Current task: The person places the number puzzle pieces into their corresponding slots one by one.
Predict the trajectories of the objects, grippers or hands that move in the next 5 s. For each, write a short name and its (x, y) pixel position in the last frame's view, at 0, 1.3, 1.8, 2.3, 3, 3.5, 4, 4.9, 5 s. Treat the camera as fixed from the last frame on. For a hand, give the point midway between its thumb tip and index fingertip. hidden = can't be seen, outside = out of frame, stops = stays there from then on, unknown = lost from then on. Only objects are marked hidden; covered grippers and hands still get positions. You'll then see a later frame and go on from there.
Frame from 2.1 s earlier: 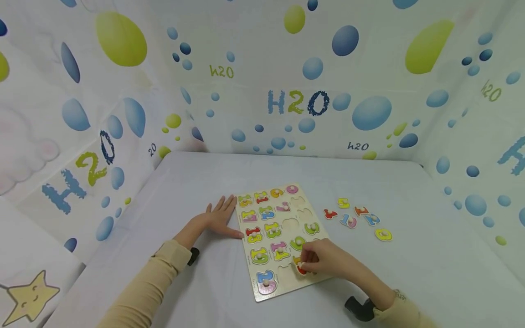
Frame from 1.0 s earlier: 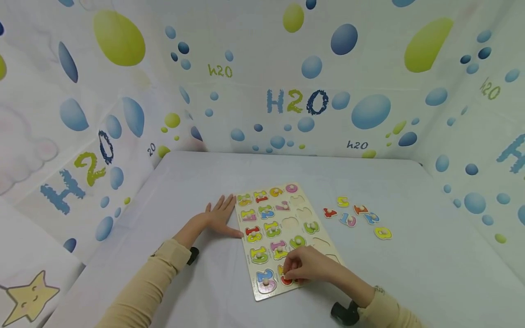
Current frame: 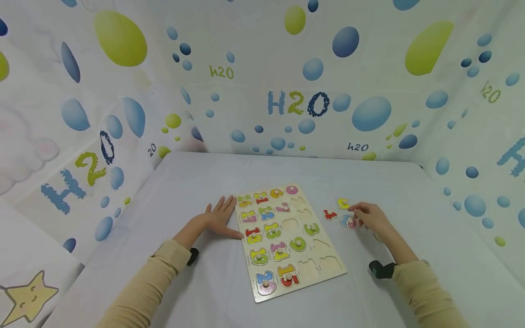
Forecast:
blue and pink number 10 puzzle piece: (348, 221) (345, 221) (346, 220) (346, 218) (329, 212) (319, 212) (307, 222) (302, 256) (303, 260)
right hand: (345, 211) (340, 222) (341, 221) (339, 218) (323, 213) (312, 212) (300, 223) (295, 255) (296, 260)

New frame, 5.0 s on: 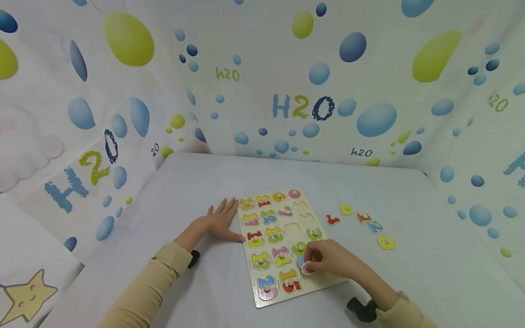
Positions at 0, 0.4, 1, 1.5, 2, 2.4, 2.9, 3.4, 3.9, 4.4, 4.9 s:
blue and pink number 10 puzzle piece: (305, 265) (310, 276) stops
red number 4 puzzle piece: (333, 220) (333, 220) (333, 220) (333, 219) (333, 219) (332, 219) (332, 220) (332, 220) (327, 220) (324, 220) (318, 216)
right hand: (299, 265) (301, 276) (300, 277) (318, 227) (328, 216) (327, 216) (325, 218) (325, 219) (321, 218) (318, 219) (313, 216)

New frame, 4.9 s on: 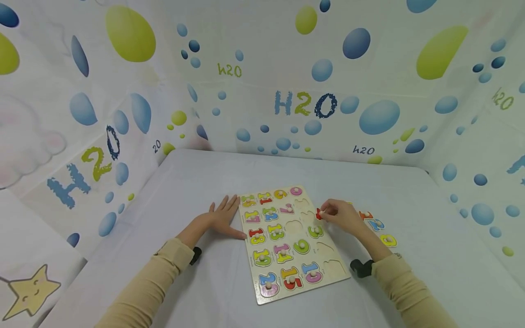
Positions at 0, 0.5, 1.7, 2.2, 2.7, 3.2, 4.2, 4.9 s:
red number 4 puzzle piece: (320, 214) (316, 216) (308, 217) (307, 216) (307, 216) (307, 216) (311, 217) (323, 249)
right hand: (315, 214) (310, 215) (300, 216) (301, 215) (301, 215) (301, 216) (305, 216) (316, 247)

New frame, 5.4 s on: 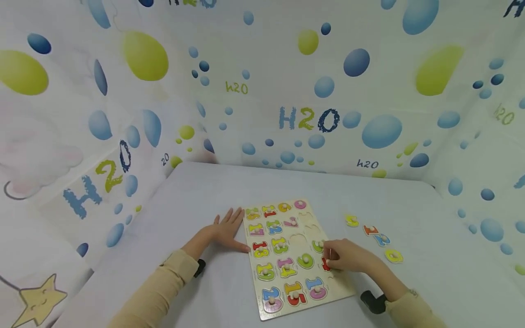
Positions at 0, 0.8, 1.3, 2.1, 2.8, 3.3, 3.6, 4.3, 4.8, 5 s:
yellow number 8 puzzle piece: (394, 256) (394, 256) (394, 256) (393, 255) (360, 252) (332, 247) (310, 237) (296, 239) stops
right hand: (320, 262) (331, 255) (380, 243) (389, 250) (354, 251) (326, 246) (305, 236) (289, 236) stops

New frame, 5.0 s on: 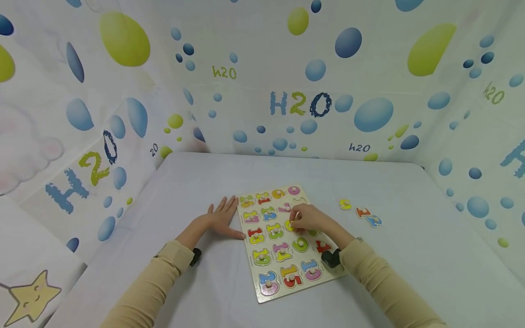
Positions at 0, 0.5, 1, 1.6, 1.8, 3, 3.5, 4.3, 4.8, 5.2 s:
blue number 2 puzzle piece: (374, 220) (374, 220) (374, 220) (374, 220) (374, 220) (356, 228) (327, 219) (310, 213) (305, 215) (305, 215)
right hand: (285, 224) (284, 224) (288, 215) (364, 203) (373, 212) (350, 226) (322, 216) (305, 211) (301, 213) (300, 213)

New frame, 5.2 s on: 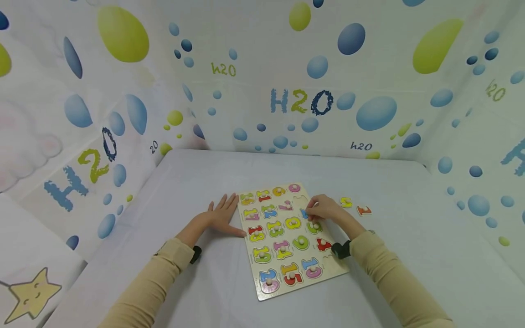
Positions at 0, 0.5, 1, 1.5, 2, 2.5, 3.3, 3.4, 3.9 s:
orange number 1 puzzle piece: (364, 210) (364, 210) (364, 210) (362, 210) (362, 211) (362, 213) (351, 207) (346, 206) (317, 199)
right hand: (300, 211) (323, 194) (362, 204) (356, 208) (355, 211) (355, 211) (345, 206) (340, 205) (312, 197)

